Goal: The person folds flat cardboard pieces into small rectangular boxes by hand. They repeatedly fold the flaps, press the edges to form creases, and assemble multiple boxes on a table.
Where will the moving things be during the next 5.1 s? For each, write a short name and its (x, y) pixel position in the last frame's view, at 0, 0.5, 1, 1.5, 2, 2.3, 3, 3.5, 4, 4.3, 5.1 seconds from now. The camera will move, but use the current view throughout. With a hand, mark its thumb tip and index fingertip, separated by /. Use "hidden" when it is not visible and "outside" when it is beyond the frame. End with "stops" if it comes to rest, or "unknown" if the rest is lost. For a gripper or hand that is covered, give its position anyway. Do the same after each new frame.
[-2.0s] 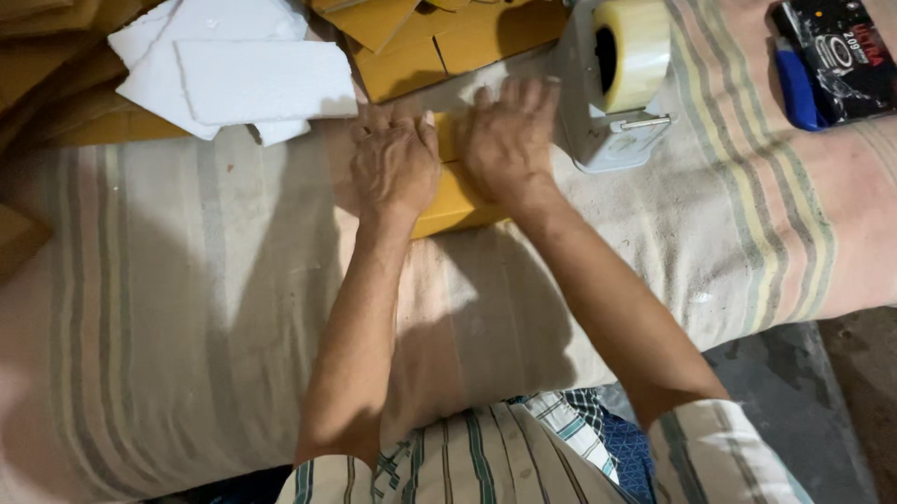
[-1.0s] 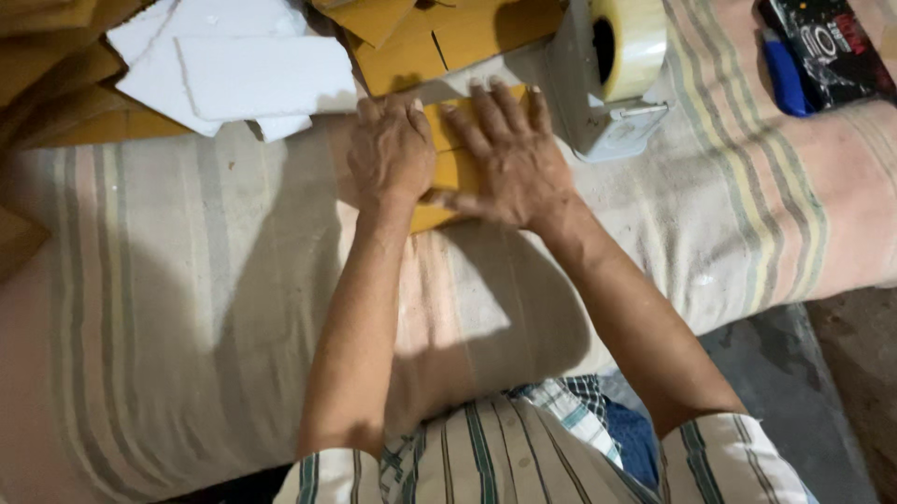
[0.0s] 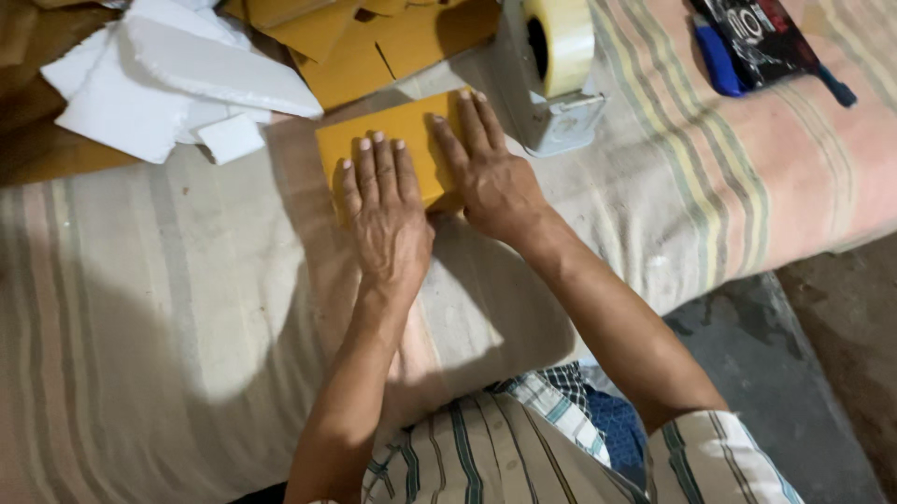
left hand: (424, 198)/(397, 140) (376, 201)/(348, 137) (360, 182)/(342, 137) (380, 164)/(338, 128) (346, 103)/(338, 86) (341, 84)/(329, 106) (350, 124)/(303, 107) (360, 111)/(307, 111) (346, 113)/(314, 120) (351, 106)/(310, 110) (354, 110)/(323, 126)
right hand: (444, 196)/(434, 107) (462, 178)/(446, 99) (457, 179)/(450, 101) (433, 190)/(439, 99) (365, 94)/(380, 92) (392, 68)/(426, 72) (427, 109)/(458, 67) (406, 102)/(455, 83) (413, 98)/(449, 85) (397, 111)/(440, 91) (403, 107)/(439, 79)

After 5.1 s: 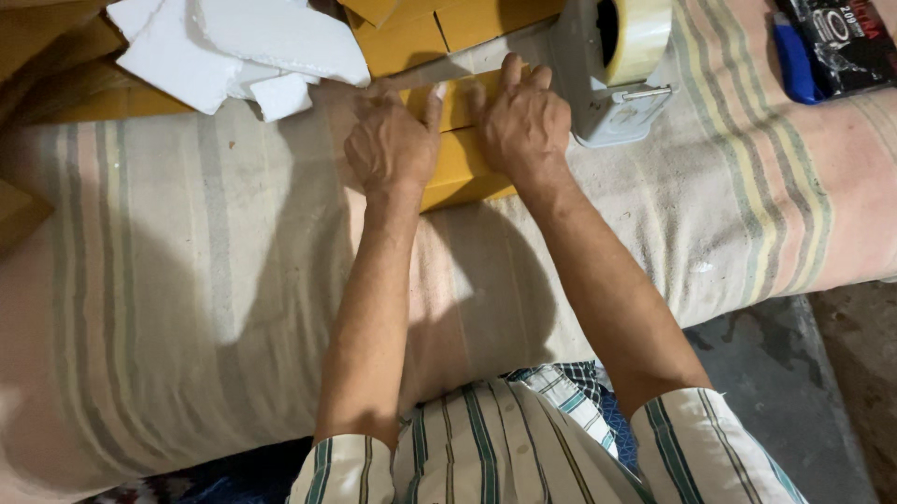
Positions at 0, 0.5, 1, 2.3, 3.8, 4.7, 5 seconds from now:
small yellow cardboard box: (457, 141) (453, 141) (455, 142) (455, 136) (464, 171) (468, 165) (476, 167)
left hand: (427, 90)/(391, 103) (424, 86)/(391, 103) (428, 94)/(393, 102) (423, 128)/(413, 117) (428, 194)/(408, 150) (454, 155)/(412, 120) (504, 136)/(484, 117)
right hand: (476, 91)/(515, 65) (470, 84)/(510, 55) (470, 88)/(514, 65) (502, 98)/(531, 108) (498, 183)/(507, 134) (503, 137)/(528, 97) (516, 137)/(535, 107)

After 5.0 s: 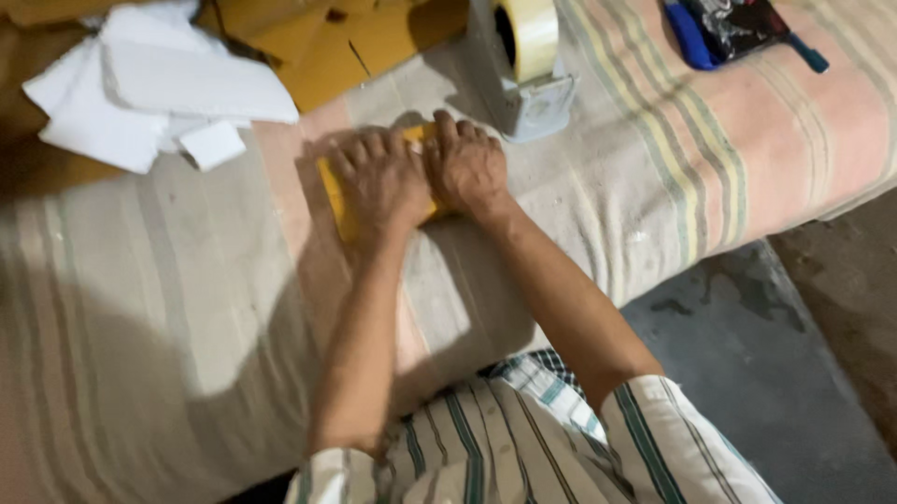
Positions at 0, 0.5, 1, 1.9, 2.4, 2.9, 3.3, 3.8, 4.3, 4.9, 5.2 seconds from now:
left hand: (415, 146)/(396, 132) (424, 131)/(416, 125) (350, 128)/(348, 123) (398, 241)/(382, 151) (385, 174)/(356, 137) (361, 108)/(351, 125) (352, 111)/(349, 120) (363, 112)/(358, 122) (380, 198)/(365, 151) (388, 227)/(339, 174) (383, 151)/(342, 125)
right hand: (431, 146)/(445, 114) (432, 145)/(444, 117) (359, 143)/(368, 134) (409, 230)/(395, 131) (397, 176)/(405, 123) (382, 122)/(401, 122) (361, 128)/(382, 128) (375, 133)/(390, 128) (392, 215)/(395, 130) (425, 208)/(419, 129) (398, 151)/(431, 104)

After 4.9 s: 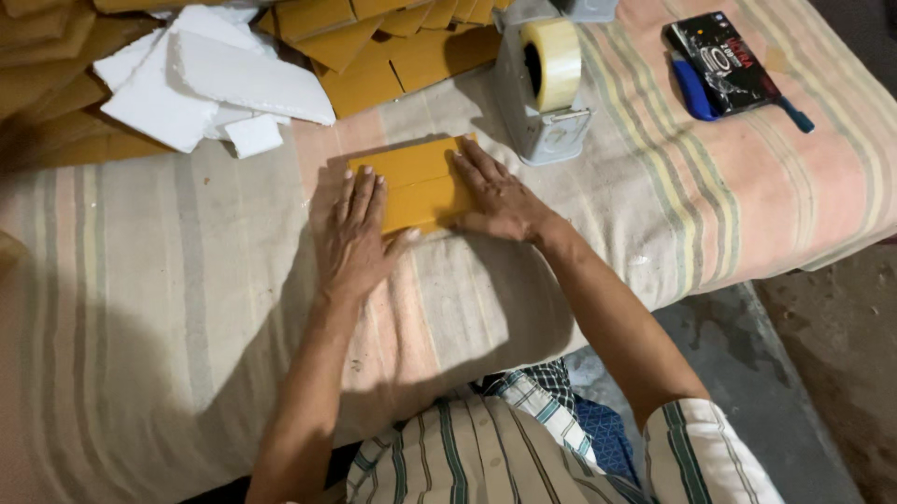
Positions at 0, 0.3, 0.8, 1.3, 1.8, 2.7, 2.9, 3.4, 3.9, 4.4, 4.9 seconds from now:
left hand: (413, 232)/(375, 179) (417, 163)/(381, 137) (395, 157)/(373, 135) (389, 157)/(366, 138) (399, 161)/(352, 150) (396, 158)/(361, 153) (393, 157)/(359, 149) (379, 158)/(366, 152) (386, 156)/(364, 154) (395, 156)/(363, 150) (409, 178)/(373, 150)
right hand: (450, 218)/(452, 147) (429, 165)/(463, 128) (434, 145)/(462, 118) (437, 146)/(460, 120) (424, 154)/(463, 124) (422, 155)/(459, 123) (429, 151)/(458, 122) (429, 149)/(460, 121) (427, 149)/(461, 121) (434, 148)/(462, 121) (427, 174)/(461, 129)

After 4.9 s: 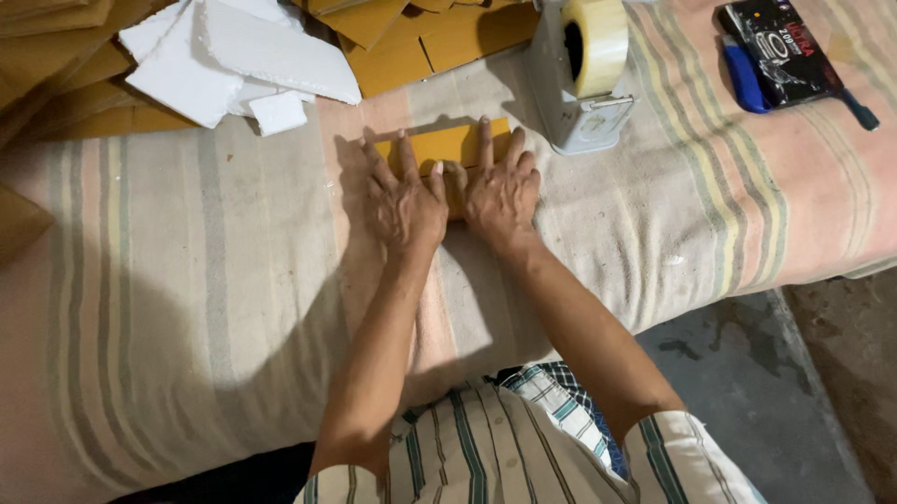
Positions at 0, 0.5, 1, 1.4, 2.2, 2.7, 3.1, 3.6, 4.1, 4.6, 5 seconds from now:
small yellow cardboard box: (448, 171) (450, 168) (425, 171) hidden hidden hidden hidden hidden hidden hidden hidden
yellow cardboard box blank: hidden hidden hidden hidden outside (445, 150) (487, 174) (509, 217) (490, 198) (464, 223) (483, 220)
flat yellow cardboard blank: hidden hidden hidden hidden hidden (428, 59) (402, 96) stops
white rectangular foam sheet: hidden hidden hidden hidden hidden (345, 240) (303, 176) (248, 166) (209, 149) stops
left hand: (437, 166)/(400, 135) (417, 154)/(378, 148) (366, 174)/(343, 145) outside outside (404, 222)/(414, 226) (304, 190)/(321, 224) (232, 166)/(245, 172) (381, 250)/(382, 236) (331, 238)/(353, 200) (422, 264)/(382, 177)
right hand: (457, 163)/(495, 116) (479, 145)/(513, 148) (538, 144)/(519, 127) (513, 150)/(493, 149) (493, 163)/(494, 157) (560, 139)/(545, 126) (543, 164)/(545, 156) (570, 222)/(573, 199) (566, 236)/(581, 211) (594, 192)/(539, 182) (613, 194)/(583, 149)

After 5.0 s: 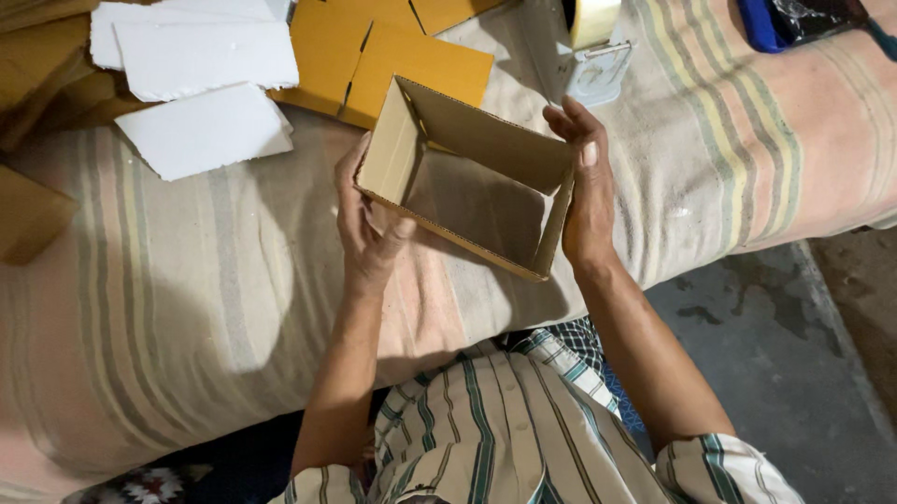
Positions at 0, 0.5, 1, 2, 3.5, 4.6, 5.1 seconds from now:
yellow cardboard box blank: (467, 179) (439, 141) (445, 143) (459, 160) (463, 164) (456, 151) (462, 142)
left hand: (408, 225)/(366, 142) (406, 206)/(330, 150) (411, 184)/(397, 154) (420, 159)/(405, 129) (449, 116)/(418, 98) (430, 98)/(411, 116) (431, 123)/(408, 88)
right hand: (594, 143)/(568, 101) (560, 38)/(525, 17) (491, 162)/(494, 127) (507, 99)/(516, 98) (479, 131)/(496, 80) (471, 93)/(492, 93) (482, 90)/(495, 64)

